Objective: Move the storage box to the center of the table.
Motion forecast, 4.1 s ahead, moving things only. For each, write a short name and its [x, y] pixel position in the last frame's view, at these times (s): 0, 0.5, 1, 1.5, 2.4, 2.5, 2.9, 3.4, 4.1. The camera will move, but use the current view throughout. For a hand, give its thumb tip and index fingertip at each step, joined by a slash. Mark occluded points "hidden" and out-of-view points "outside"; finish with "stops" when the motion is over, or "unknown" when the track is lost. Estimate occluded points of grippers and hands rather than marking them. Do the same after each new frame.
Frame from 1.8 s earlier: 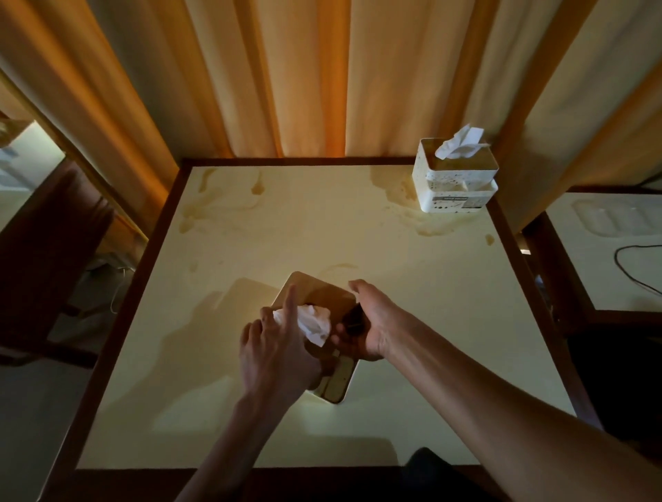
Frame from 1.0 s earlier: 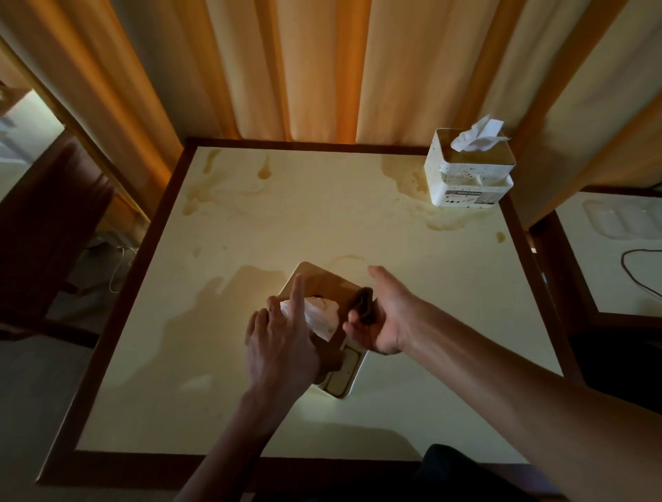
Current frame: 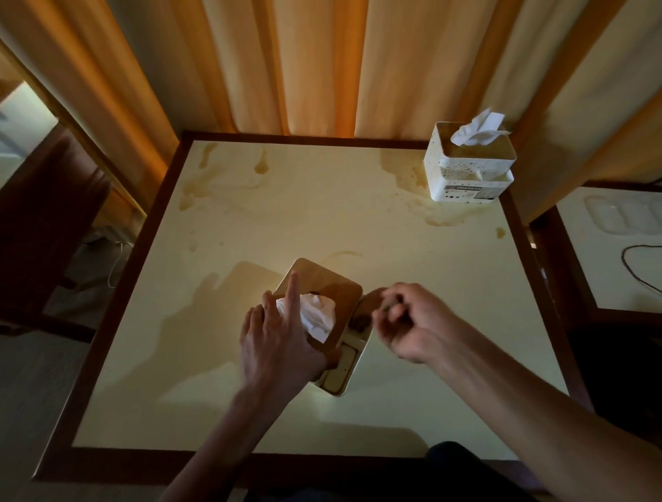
white tissue storage box with wooden lid: [320, 324] [316, 324] [309, 316] [305, 317] [296, 328] [296, 328] [297, 333] [295, 335] [270, 365]
brown towel: [372, 307] [361, 320] [351, 334] [346, 336] [330, 367] [330, 366] [325, 364] [323, 368] [333, 388]
left hand: [342, 345]/[289, 268] [336, 355]/[290, 265] [325, 345]/[288, 258] [322, 346]/[288, 261] [292, 363]/[297, 270] [293, 364]/[297, 271] [300, 371]/[295, 273] [295, 372]/[294, 273] [289, 400]/[253, 289]
right hand: [381, 293]/[396, 295] [366, 363]/[359, 339] [373, 342]/[357, 342] [377, 342]/[370, 347] [358, 373]/[353, 378] [347, 374]/[352, 380] [324, 381]/[315, 379] [330, 392]/[318, 381] [313, 382]/[305, 369]

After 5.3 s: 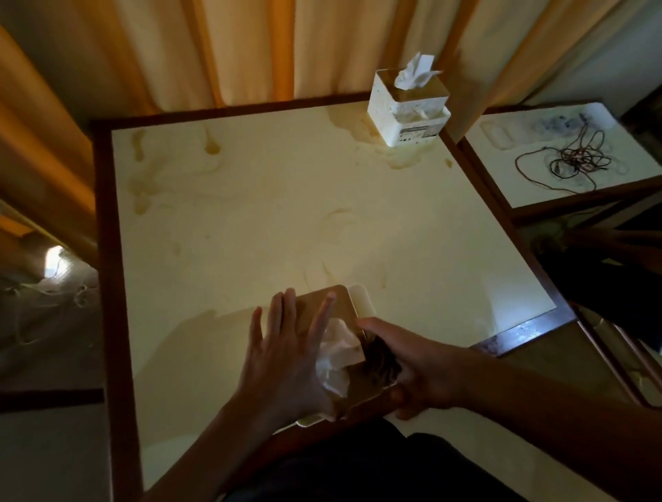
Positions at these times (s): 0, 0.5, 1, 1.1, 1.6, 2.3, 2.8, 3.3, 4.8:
white tissue storage box with wooden lid: [331, 355] [332, 355] [332, 355] [330, 355] [322, 327] [325, 323] [330, 321] stops
brown towel: [382, 358] [383, 353] [375, 341] [379, 351] [380, 339] [381, 355] [382, 360] [381, 369] [386, 363]
left hand: [349, 406]/[325, 291] [349, 389]/[328, 287] [340, 373]/[319, 285] [349, 395]/[321, 290] [332, 387]/[329, 265] [328, 382]/[332, 263] [329, 383]/[333, 266] stops
right hand: [352, 322]/[356, 372] [363, 311]/[366, 365] [357, 315]/[352, 364] [347, 331]/[345, 376] [389, 377]/[376, 341] [397, 349]/[392, 350] [397, 364]/[395, 367] [393, 381]/[395, 387] [410, 364]/[405, 373]

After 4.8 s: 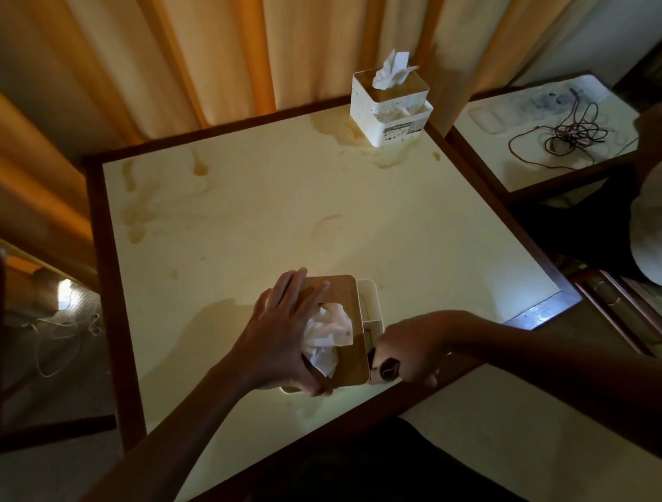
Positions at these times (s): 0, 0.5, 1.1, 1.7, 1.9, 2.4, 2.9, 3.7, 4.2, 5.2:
white tissue storage box with wooden lid: [328, 333] [330, 336] [323, 350] [334, 361] [333, 361] [345, 361] [379, 287] [409, 227] [422, 230] [422, 230]
brown towel: [386, 366] [383, 358] [385, 319] [367, 330] [368, 327] [396, 302] [454, 279] [526, 220] [474, 316] [408, 328]
left hand: [333, 393]/[324, 279] [334, 398]/[325, 281] [369, 388]/[305, 323] [380, 417]/[321, 334] [378, 406]/[319, 333] [363, 407]/[332, 305] [409, 328]/[348, 253] [479, 242]/[406, 212] [467, 320]/[445, 308] [398, 335]/[391, 333]
right hand: [410, 366]/[406, 375] [394, 369]/[392, 377] [377, 299]/[382, 314] [342, 309]/[356, 337] [347, 321]/[359, 329] [408, 298]/[411, 303] [445, 284]/[431, 284] [521, 219]/[516, 219] [465, 303]/[451, 314] [415, 311]/[413, 317]

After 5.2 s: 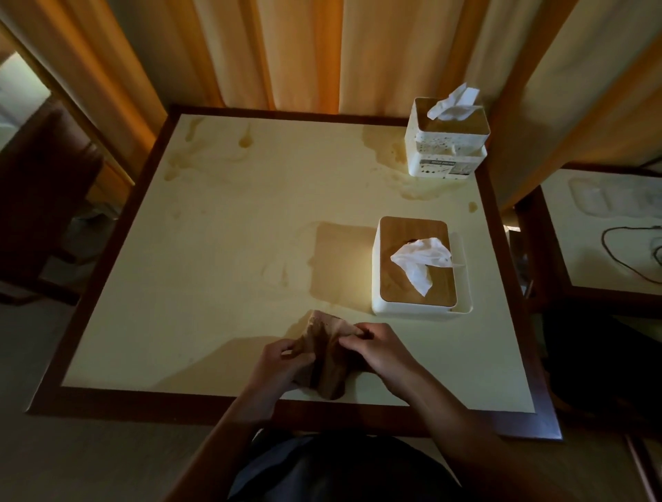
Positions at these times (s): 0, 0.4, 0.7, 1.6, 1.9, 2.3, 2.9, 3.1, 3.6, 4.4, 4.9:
brown towel: [326, 353] [297, 317] [337, 279] [186, 266] [179, 203] [198, 134] [264, 166] [205, 160] [264, 132] [257, 242] [349, 351]
left hand: [312, 354]/[311, 349] [264, 314]/[261, 294] [216, 318]/[218, 305] [93, 284]/[107, 267] [107, 222]/[115, 205] [138, 161]/[147, 155] [142, 163]/[144, 145] [135, 157]/[145, 147] [136, 159]/[146, 150] [140, 257]/[162, 240] [254, 351]/[281, 338]
right hand: [339, 340]/[337, 345] [315, 313]/[314, 296] [288, 278]/[298, 256] [134, 288]/[142, 255] [135, 220]/[142, 196] [163, 145]/[165, 125] [235, 146]/[266, 149] [170, 150]/[196, 136] [232, 139]/[251, 118] [213, 241]/[246, 221] [298, 348]/[322, 314]

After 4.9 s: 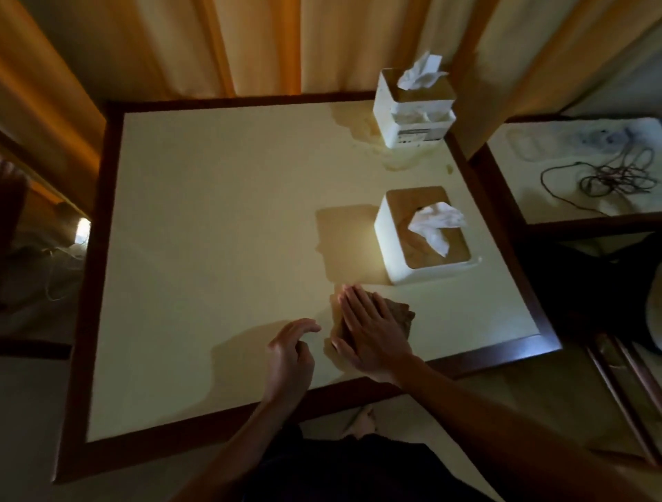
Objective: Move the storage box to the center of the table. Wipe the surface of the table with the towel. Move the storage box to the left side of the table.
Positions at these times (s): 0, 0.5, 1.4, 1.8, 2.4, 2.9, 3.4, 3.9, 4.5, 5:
white tissue storage box with wooden lid: [426, 235] [426, 235] [352, 215] [317, 213] [186, 163] [149, 117] [143, 115] stops
brown towel: [381, 324] [419, 331] stops
left hand: [296, 348]/[319, 329] [370, 316]/[384, 293] [317, 299]/[306, 275] [311, 278]/[287, 254] [159, 214]/[161, 196] [121, 162]/[114, 132] [122, 170]/[105, 153] [228, 237]/[238, 222] [364, 172]/[366, 165] [399, 115]/[401, 123]
right hand: [334, 334]/[344, 296] [464, 295]/[464, 282] [413, 237]/[403, 237] [373, 236]/[362, 237] [216, 172]/[215, 190] [176, 118]/[163, 132] [186, 127]/[193, 139] [292, 196]/[300, 190] [447, 154]/[438, 157] [447, 113]/[446, 116]

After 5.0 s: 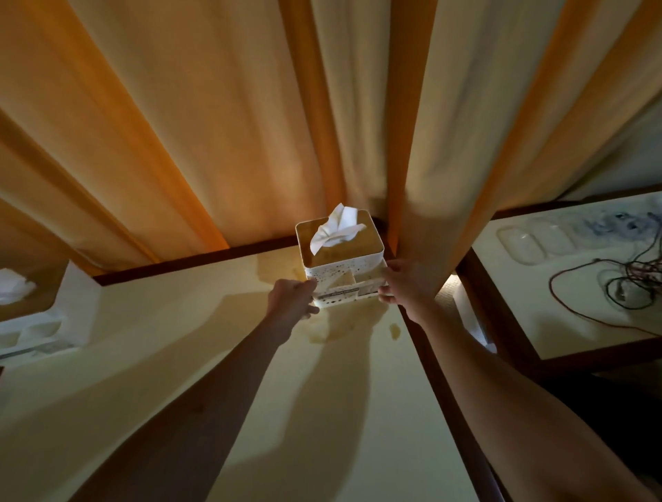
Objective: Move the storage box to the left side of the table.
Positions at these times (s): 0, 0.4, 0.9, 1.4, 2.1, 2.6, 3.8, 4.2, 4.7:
stained white tissue storage box with wooden lid: [342, 260] [337, 278] [230, 439] outside outside outside outside outside outside
left hand: [312, 282]/[316, 292] [302, 315]/[314, 314] outside outside outside outside outside outside outside
right hand: [378, 266]/[376, 270] [372, 291]/[371, 296] [281, 475]/[292, 462] outside outside outside outside outside outside

